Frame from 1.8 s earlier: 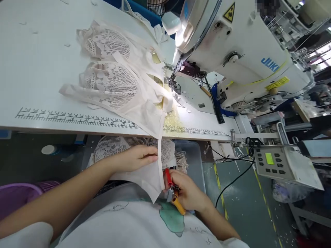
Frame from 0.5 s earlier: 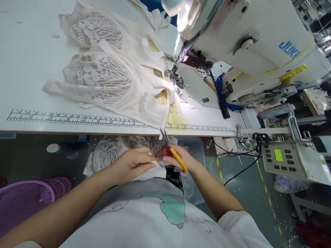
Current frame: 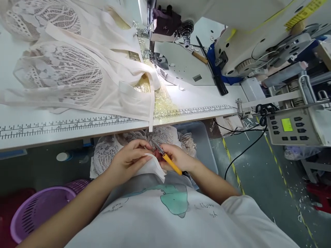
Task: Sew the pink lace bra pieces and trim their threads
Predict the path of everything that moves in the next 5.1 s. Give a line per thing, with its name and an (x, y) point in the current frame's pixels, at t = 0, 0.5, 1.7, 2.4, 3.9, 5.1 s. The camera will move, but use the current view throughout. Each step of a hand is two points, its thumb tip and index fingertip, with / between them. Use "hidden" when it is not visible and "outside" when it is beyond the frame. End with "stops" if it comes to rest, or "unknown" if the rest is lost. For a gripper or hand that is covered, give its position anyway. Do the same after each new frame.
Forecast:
red and yellow handled scissors: (164, 155) (168, 153) (172, 149) (166, 165) (181, 145) (184, 152)
pale pink lace bra: (142, 167) (145, 164) (145, 159) (142, 170) (149, 159) (156, 160)
left hand: (148, 156)/(155, 157) (152, 154)/(153, 159) (144, 150)/(143, 158) (155, 160)/(154, 164) unknown
right hand: (154, 169)/(162, 160) (156, 161)/(164, 157) (160, 156)/(165, 152) (162, 165)/(167, 163) (167, 157)/(169, 149) (176, 166)/(193, 156)

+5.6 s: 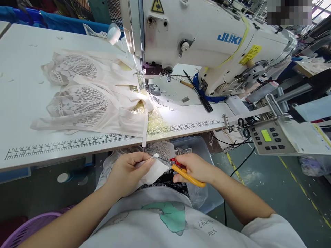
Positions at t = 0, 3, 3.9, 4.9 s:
red and yellow handled scissors: (176, 167) (148, 200) (167, 181) (155, 159)
pale pink lace bra: (147, 172) (119, 165) (119, 165) hidden
pale pink lace bra: (90, 105) (104, 196) (112, 199) (119, 183)
left hand: (156, 160)/(153, 169) (45, 201)/(59, 201) (133, 177)/(123, 187) (131, 173)/(140, 180)
right hand: (167, 184)/(184, 170) (141, 213)/(146, 203) (155, 192)/(160, 184) (147, 182)/(156, 165)

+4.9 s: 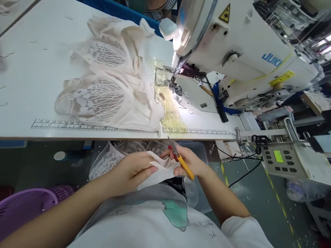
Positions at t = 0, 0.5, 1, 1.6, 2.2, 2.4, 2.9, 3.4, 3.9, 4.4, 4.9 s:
red and yellow handled scissors: (177, 156) (184, 153) (181, 157) (190, 165) (191, 163) (192, 163) (193, 161) (189, 161) (190, 163) (182, 168) (180, 169)
pale pink lace bra: (137, 172) (153, 171) (156, 167) (150, 168) (149, 166) (149, 166) (151, 165) (153, 165) (157, 164) (157, 173) (155, 170)
left hand: (155, 165)/(158, 173) (163, 169)/(174, 169) (164, 159)/(167, 151) (159, 159)/(155, 139) (159, 155)/(153, 142) (158, 155)/(154, 143) (165, 155)/(160, 146) (163, 154)/(159, 151) (158, 154)/(154, 151) (171, 167)/(164, 174) (167, 159)/(164, 163)
right hand: (172, 176)/(174, 162) (173, 168)/(180, 163) (171, 170)/(175, 161) (176, 168)/(182, 168) (177, 165)/(181, 165) (178, 165)/(183, 166) (180, 160)/(184, 163) (175, 167)/(180, 160) (177, 163)/(182, 163) (171, 175)/(177, 168) (170, 170)/(172, 164)

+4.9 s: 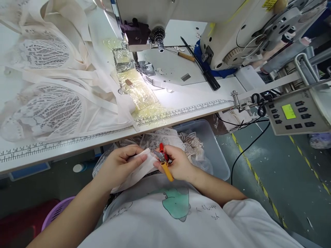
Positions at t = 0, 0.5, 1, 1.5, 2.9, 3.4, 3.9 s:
red and yellow handled scissors: (164, 162) (173, 154) (178, 164) (178, 163) (213, 144) (213, 144) (168, 140)
pale pink lace bra: (134, 172) (139, 174) (139, 175) (140, 173) (125, 164) (140, 159) (138, 162)
left hand: (147, 156)/(147, 160) (158, 160)/(154, 167) (159, 159)/(150, 168) (159, 160)/(153, 168) unknown
right hand: (149, 168)/(157, 159) (162, 173)/(172, 161) (171, 184)/(186, 168) (171, 179)/(186, 169) (180, 154)/(186, 157) (211, 146)/(218, 148) (170, 145)/(170, 139)

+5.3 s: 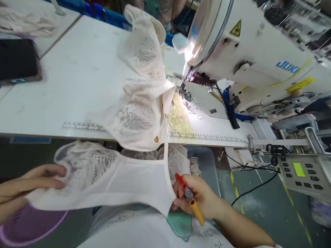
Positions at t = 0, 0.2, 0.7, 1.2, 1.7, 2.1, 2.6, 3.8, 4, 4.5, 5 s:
red and yellow handled scissors: (189, 196) (185, 194) (200, 195) (193, 170) (191, 161) (185, 161) (191, 166) (200, 175) (200, 172) (198, 169) (198, 178)
pale pink lace bra: (109, 179) (132, 183) (145, 186) (143, 185) (139, 188) (139, 187) (147, 175) (158, 181) stops
right hand: (175, 200)/(184, 195) (179, 199)/(182, 198) (185, 194)/(192, 196) (192, 190)/(197, 174) (191, 178)/(201, 163) (184, 179)/(196, 162) (182, 176)/(184, 168) (191, 175)/(195, 173) (189, 175)/(193, 170) (189, 174)/(191, 173) (204, 198)/(203, 187)

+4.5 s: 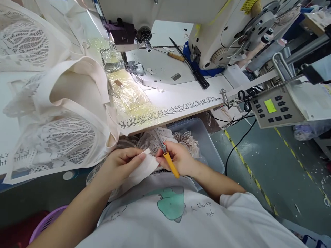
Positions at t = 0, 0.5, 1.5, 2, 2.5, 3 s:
red and yellow handled scissors: (165, 153) (171, 161) (174, 152) (165, 153) (158, 153) (153, 153)
pale pink lace bra: (133, 176) (130, 179) (132, 177) (132, 178) (126, 177) (108, 180)
right hand: (151, 165)/(163, 158) (174, 181)/(181, 165) (164, 168)/(182, 159) (149, 170)/(166, 160) (145, 165)/(157, 159) (145, 162)/(157, 160)

